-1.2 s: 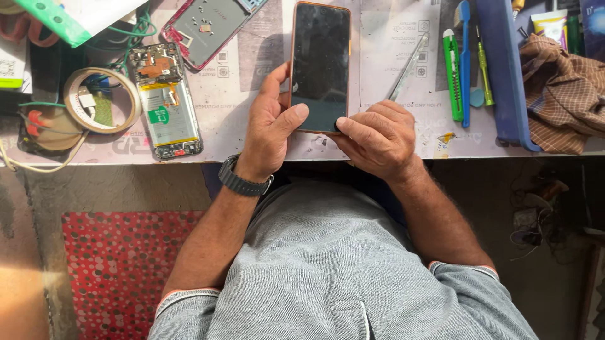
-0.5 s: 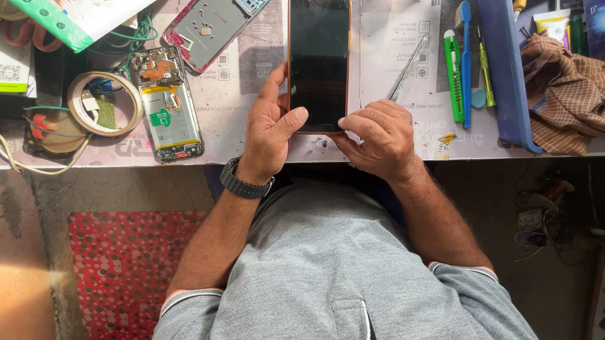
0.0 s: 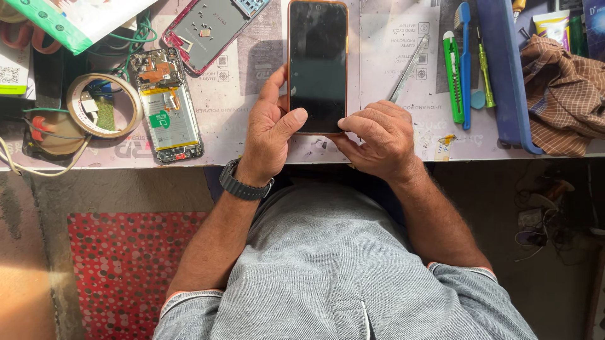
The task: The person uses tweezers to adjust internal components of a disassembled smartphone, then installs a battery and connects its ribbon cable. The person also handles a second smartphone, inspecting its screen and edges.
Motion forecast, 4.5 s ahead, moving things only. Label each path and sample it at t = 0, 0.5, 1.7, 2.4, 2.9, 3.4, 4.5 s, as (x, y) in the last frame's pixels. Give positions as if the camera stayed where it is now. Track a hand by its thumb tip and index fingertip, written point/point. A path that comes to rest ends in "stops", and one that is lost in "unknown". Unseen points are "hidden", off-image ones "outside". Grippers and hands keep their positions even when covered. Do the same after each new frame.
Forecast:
black smartphone with orange case: (318, 67) (318, 67) (336, 44) stops
left hand: (302, 110)/(294, 63) (302, 108)/(295, 63) (332, 85)/(319, 75) (369, 62)/(355, 59) (369, 61)/(355, 68) (352, 70)/(346, 66) (320, 111)/(308, 78)
right hand: (324, 132)/(344, 122) (325, 131)/(338, 118) (337, 140)/(349, 128) (294, 178)/(329, 142) (297, 176)/(332, 138) (351, 140)/(382, 117) (399, 60)/(400, 56)

